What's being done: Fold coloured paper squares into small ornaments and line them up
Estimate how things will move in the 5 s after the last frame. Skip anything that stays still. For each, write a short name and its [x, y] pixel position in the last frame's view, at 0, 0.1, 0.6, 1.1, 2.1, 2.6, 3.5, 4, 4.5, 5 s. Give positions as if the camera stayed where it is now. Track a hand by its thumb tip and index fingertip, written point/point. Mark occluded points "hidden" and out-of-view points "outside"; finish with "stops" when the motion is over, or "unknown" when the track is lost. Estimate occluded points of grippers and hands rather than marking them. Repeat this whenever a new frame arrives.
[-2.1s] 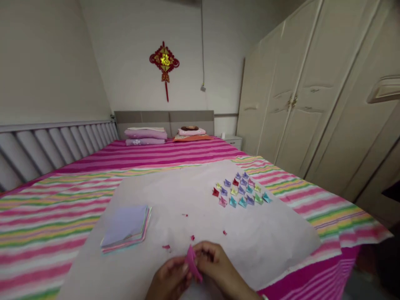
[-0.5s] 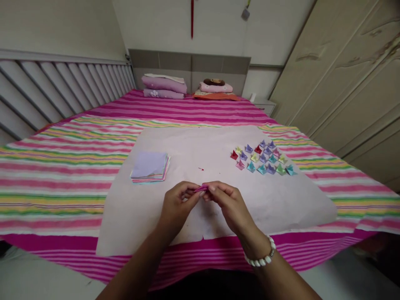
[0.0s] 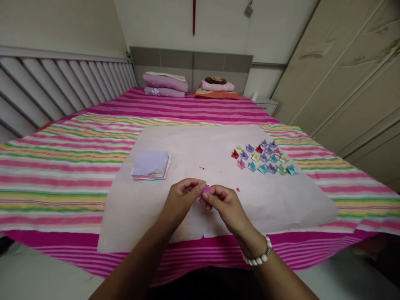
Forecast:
magenta folded paper ornament: [206, 191] [206, 190] [206, 188] [203, 190] [199, 196] [200, 194] [198, 189] [200, 189] [200, 190] [201, 195]
left hand: [206, 183]/[205, 185] [206, 181]/[205, 189] [203, 185]/[203, 182] [202, 193]/[198, 187] [202, 195]/[201, 195] [200, 196]/[202, 194] [201, 192]/[198, 197] [201, 197]/[196, 194] [201, 197]/[201, 187] [200, 198]/[199, 200]
right hand: [202, 192]/[203, 198] [201, 194]/[202, 199] [200, 191]/[202, 201] [205, 194]/[207, 185] [200, 196]/[202, 192] [204, 195]/[205, 193] [200, 193]/[203, 195] [202, 192]/[208, 191] [202, 193]/[210, 185] [202, 196]/[200, 194]

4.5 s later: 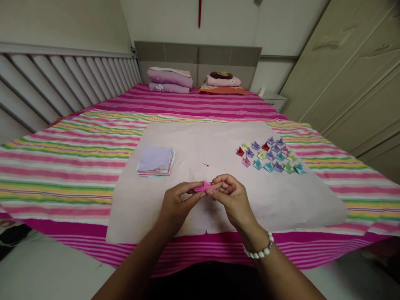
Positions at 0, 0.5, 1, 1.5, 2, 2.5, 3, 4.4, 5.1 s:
magenta folded paper ornament: [204, 187] [205, 193] [203, 195] [204, 197] [206, 188] [204, 187] [206, 177] [207, 181] [205, 181]
left hand: [205, 194]/[205, 185] [204, 195]/[203, 198] [203, 195]/[205, 200] [204, 192]/[197, 203] [200, 192]/[204, 190] [201, 187]/[204, 187] [205, 176]/[208, 177] [204, 180]/[206, 181] [204, 179]/[206, 180]
right hand: [206, 190]/[214, 182] [206, 193]/[205, 191] [204, 192]/[205, 197] [205, 192]/[206, 191] [210, 182]/[211, 184] [207, 183]/[207, 181] [208, 175]/[206, 177] [210, 178]/[209, 181] [208, 180]/[207, 182]

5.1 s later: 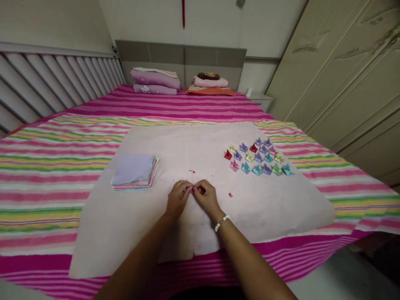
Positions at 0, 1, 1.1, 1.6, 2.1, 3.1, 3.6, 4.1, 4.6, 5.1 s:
magenta folded paper ornament: [192, 189] [191, 188] [192, 188] [192, 188] [191, 189] [191, 187] [190, 185] [192, 186] [244, 138] [250, 138]
left hand: [190, 187]/[193, 188] [188, 186]/[190, 185] [190, 187]/[192, 183] [188, 188]/[192, 187] [185, 190]/[190, 187] [190, 188]/[192, 185] [187, 187]/[190, 184] [188, 189]/[190, 183] [188, 193]/[184, 180] [188, 197]/[183, 184]
right hand: [195, 188]/[194, 190] [195, 187]/[193, 189] [195, 187]/[193, 189] [195, 187]/[193, 190] [198, 191]/[194, 189] [196, 191]/[191, 187] [194, 191]/[190, 190] [197, 189]/[196, 193] [249, 142]/[245, 142] [252, 139]/[254, 137]

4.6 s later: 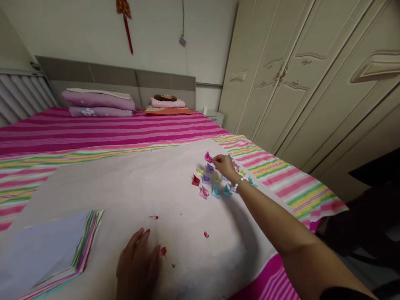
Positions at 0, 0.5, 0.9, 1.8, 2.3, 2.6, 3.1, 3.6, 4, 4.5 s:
lavender paper square: [44, 250] [44, 250] [44, 250] [44, 250] [44, 250] [44, 250] [44, 250] [43, 257] [43, 257] outside
left hand: [154, 248]/[148, 230] [156, 253]/[147, 235] [156, 254]/[148, 235] [117, 252]/[125, 239] [70, 250]/[79, 235] [69, 255]/[78, 237] [84, 263]/[72, 240] [87, 263]/[74, 240] [84, 261]/[76, 240] outside/[22, 262]
right hand: [214, 162]/[210, 162] [216, 156]/[217, 155] [215, 160]/[216, 159] [145, 233]/[138, 232] [106, 245]/[94, 235] [107, 251]/[95, 240] [104, 257]/[90, 244] [106, 256]/[92, 246] [108, 258]/[85, 248] [102, 256]/[92, 238]

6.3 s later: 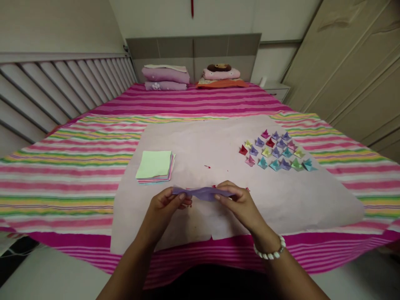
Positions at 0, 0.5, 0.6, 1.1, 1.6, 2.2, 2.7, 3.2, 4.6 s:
lavender paper square: [203, 193] [198, 191] [198, 189] [203, 189] [203, 184] [191, 187] [192, 189] [202, 188] [210, 202]
left hand: [186, 195]/[187, 195] [185, 205]/[185, 206] [187, 202]/[186, 203] [191, 198]/[187, 201] [194, 191]/[193, 182] [200, 189]/[199, 182] [200, 192]/[205, 187] [206, 196]/[207, 196] [203, 198]/[202, 196]
right hand: [216, 195]/[213, 193] [222, 200]/[219, 196] [223, 198]/[222, 196] [217, 198]/[217, 198] [213, 191]/[221, 174] [212, 202]/[222, 174] [213, 201]/[209, 201] [209, 197]/[212, 185] [208, 198]/[213, 180]

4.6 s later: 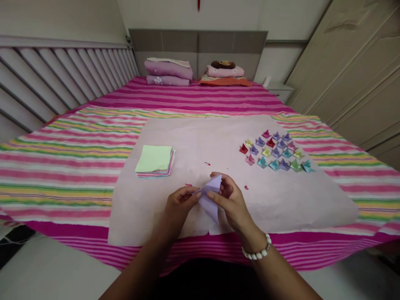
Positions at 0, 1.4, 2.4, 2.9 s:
lavender paper square: [211, 197] [209, 200] [205, 202] [204, 201]
left hand: [202, 193]/[202, 191] [204, 195]/[204, 192] [196, 200]/[201, 191] [199, 199]/[204, 190]
right hand: [207, 194]/[213, 177] [204, 194]/[205, 188] [211, 200]/[201, 194] [210, 196]/[206, 193]

